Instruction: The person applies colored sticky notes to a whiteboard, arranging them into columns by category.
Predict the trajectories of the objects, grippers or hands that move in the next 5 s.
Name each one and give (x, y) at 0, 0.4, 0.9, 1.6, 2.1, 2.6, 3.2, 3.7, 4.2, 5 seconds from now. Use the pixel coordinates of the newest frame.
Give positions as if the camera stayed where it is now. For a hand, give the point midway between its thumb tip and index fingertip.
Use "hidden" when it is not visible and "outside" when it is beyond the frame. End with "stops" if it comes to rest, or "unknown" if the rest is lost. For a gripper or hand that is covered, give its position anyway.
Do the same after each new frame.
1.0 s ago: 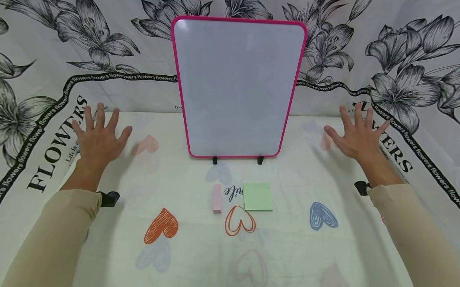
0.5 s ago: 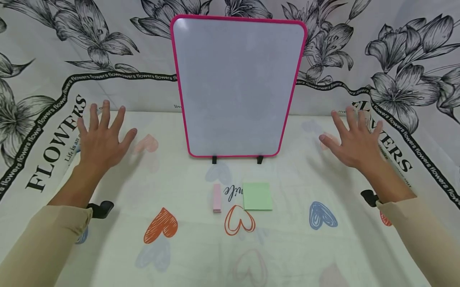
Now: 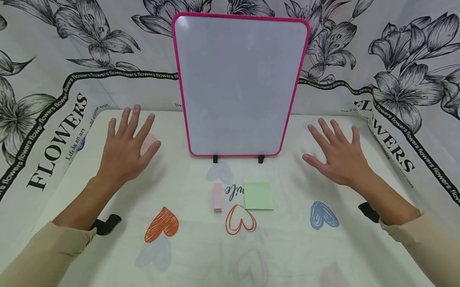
left hand: (149, 129) (184, 148) (221, 179) (237, 213) stops
right hand: (304, 142) (284, 156) (265, 176) (258, 200) (257, 204) (259, 204) (261, 203) (262, 201) (263, 200) (266, 201)

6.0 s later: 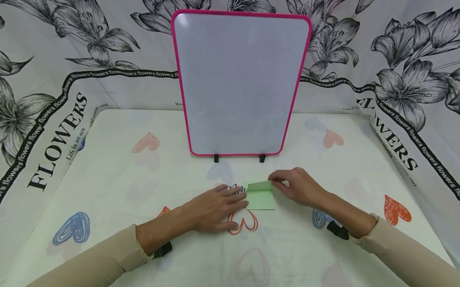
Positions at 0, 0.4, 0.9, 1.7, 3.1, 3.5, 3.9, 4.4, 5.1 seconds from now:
green square sticky note: (259, 186) (261, 181) (262, 162) (260, 107) (267, 76) (265, 79) (265, 80) stops
left hand: (237, 216) (237, 215) (238, 216) (238, 216) (237, 214) (236, 187) (225, 111) (232, 84) (240, 85)
right hand: (266, 185) (267, 179) (270, 160) (273, 111) (280, 79) (276, 85) (275, 88) (273, 91) (272, 92)

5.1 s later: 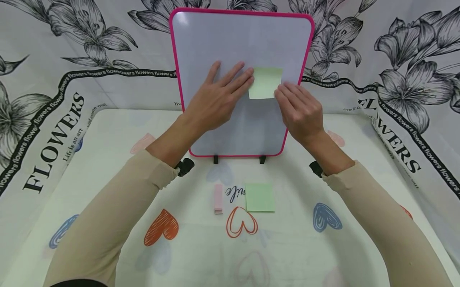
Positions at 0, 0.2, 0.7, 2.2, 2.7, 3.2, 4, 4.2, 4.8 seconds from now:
right hand: (273, 93) (273, 93) (253, 91) (276, 87) (261, 89) (268, 89) (270, 99) (266, 116) (255, 181)

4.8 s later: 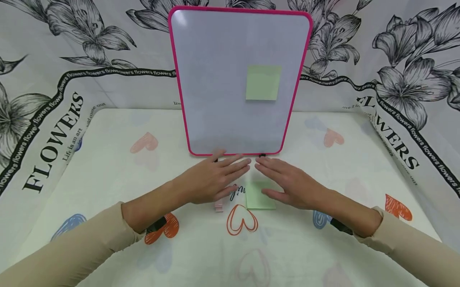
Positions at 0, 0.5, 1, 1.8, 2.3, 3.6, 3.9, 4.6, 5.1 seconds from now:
green square sticky note: (259, 195) (259, 195) (259, 195) (257, 195) (257, 193) (259, 182) (259, 178) (256, 141) (254, 122)
left hand: (238, 179) (236, 205) (235, 209) (234, 209) (234, 209) (237, 214) stops
right hand: (255, 179) (256, 204) (258, 204) (258, 202) (264, 203) (267, 180) (266, 174) (268, 144) (266, 129)

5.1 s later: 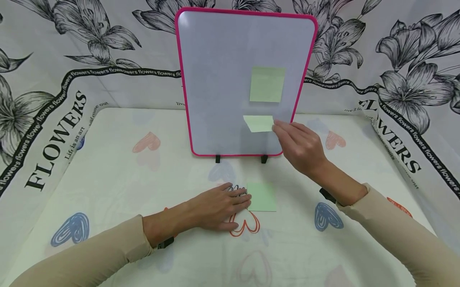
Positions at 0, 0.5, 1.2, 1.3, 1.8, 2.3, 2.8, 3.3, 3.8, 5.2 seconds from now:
right hand: (271, 130) (273, 124) (271, 129) (271, 128) (269, 132) (268, 133) (262, 132) (250, 128) (250, 129) (271, 126)

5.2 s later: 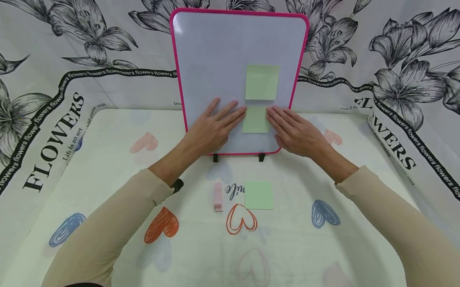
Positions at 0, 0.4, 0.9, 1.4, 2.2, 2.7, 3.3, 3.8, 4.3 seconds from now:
narrow pink sticky note: (218, 194) (218, 194) (218, 194) (218, 194) (218, 191) (217, 190) (218, 191) (217, 188) (219, 182)
right hand: (267, 125) (258, 135) (229, 172) (214, 198) (214, 196) (214, 195) (213, 196) (213, 194) (214, 180)

